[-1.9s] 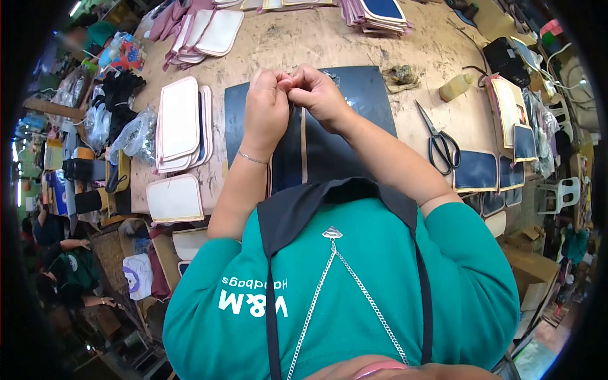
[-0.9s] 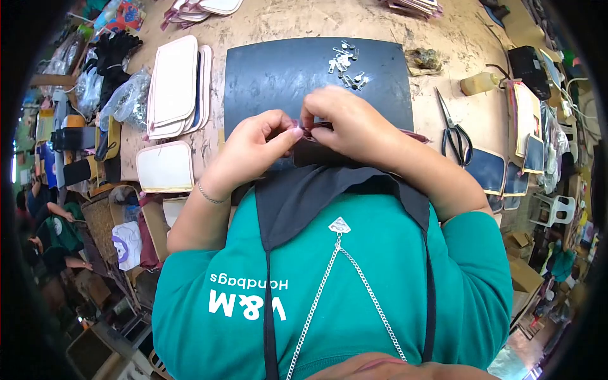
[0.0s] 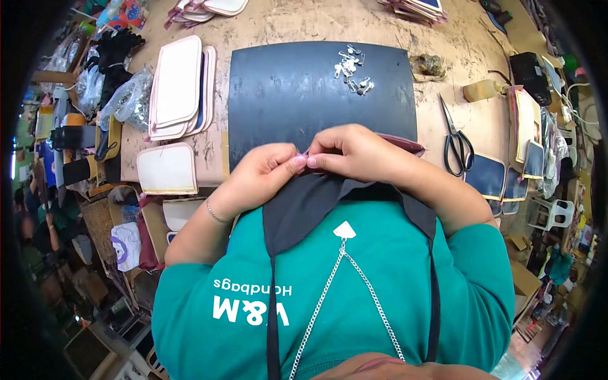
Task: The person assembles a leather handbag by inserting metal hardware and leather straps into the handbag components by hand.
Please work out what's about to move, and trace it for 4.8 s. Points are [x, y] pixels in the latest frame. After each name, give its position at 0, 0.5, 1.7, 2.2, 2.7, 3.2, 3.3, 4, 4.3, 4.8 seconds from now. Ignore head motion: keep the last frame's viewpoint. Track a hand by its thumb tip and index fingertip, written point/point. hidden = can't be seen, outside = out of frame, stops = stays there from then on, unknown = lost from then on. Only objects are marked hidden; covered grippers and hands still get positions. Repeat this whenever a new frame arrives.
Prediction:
navy bag panel with pink zipper: [375, 144] [371, 147] [379, 149] [364, 153] [369, 139] [378, 148] [376, 159] [291, 156] [299, 177] [297, 178]
large black scissors: [454, 137] [454, 137] [454, 137] [454, 137] [454, 137] [454, 137] [454, 137] [454, 132] [454, 137] [435, 141]
silver zipper slider: [309, 161] [312, 176] [324, 173] hidden hidden hidden hidden [379, 100] stops
left hand: [302, 159]/[288, 175] [298, 178]/[284, 189] [312, 176]/[295, 186] [316, 116]/[303, 111] [333, 90]/[333, 80] [366, 97]/[360, 92] [361, 120]/[356, 118] [328, 94]/[335, 94] [361, 137]/[367, 122] [357, 135]/[358, 132]
right hand: [312, 163]/[314, 161] [322, 175]/[327, 181] [331, 169]/[331, 175] [321, 116]/[318, 111] [342, 80]/[341, 73] [356, 81]/[355, 75] [393, 69]/[394, 64] [450, 133]/[457, 125] [453, 150]/[465, 141] [434, 159]/[426, 150]

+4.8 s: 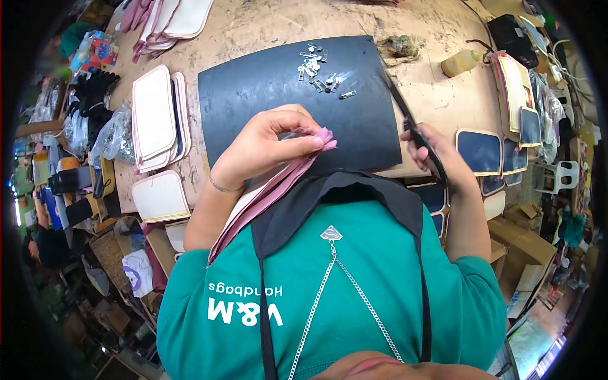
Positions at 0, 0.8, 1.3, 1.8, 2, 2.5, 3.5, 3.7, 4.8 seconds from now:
navy bag panel with pink zipper: [264, 195] [244, 193] [246, 193] [240, 192] [247, 190] [252, 197] [257, 201] [256, 200] [240, 183]
large black scissors: [412, 128] [345, 143] [354, 140] [360, 131] [361, 130] [358, 131] [345, 103] [345, 104] [328, 138]
left hand: [317, 141]/[320, 137] [285, 120]/[286, 122] [282, 112]/[279, 120] [286, 123]/[297, 116] [289, 127]/[293, 122] [296, 153]/[294, 132] [310, 160]/[307, 141] [306, 152]/[303, 141] [267, 107]/[270, 108]
right hand: [412, 148]/[405, 139] [347, 182]/[358, 147] [360, 160]/[365, 154] [359, 157]/[368, 150] [360, 154]/[367, 148] [353, 158]/[364, 147] [320, 147]/[327, 118] [318, 145]/[327, 115] [328, 172]/[341, 143]

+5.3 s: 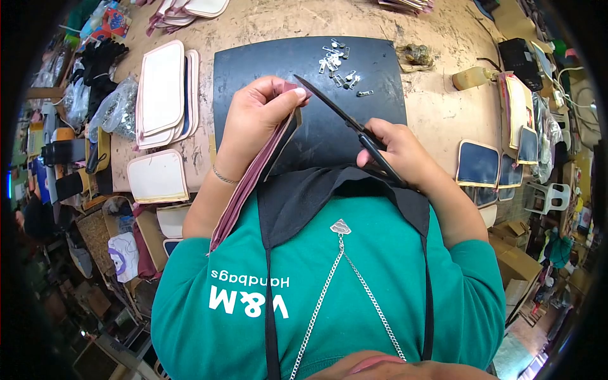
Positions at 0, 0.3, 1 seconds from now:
large black scissors: [359, 132] [374, 125] [372, 137]
left hand: [298, 91]/[299, 93] [311, 108]/[311, 109] [321, 118]/[321, 117]
right hand: [356, 157]/[367, 148] [372, 161]/[375, 138] [369, 168]/[379, 143]

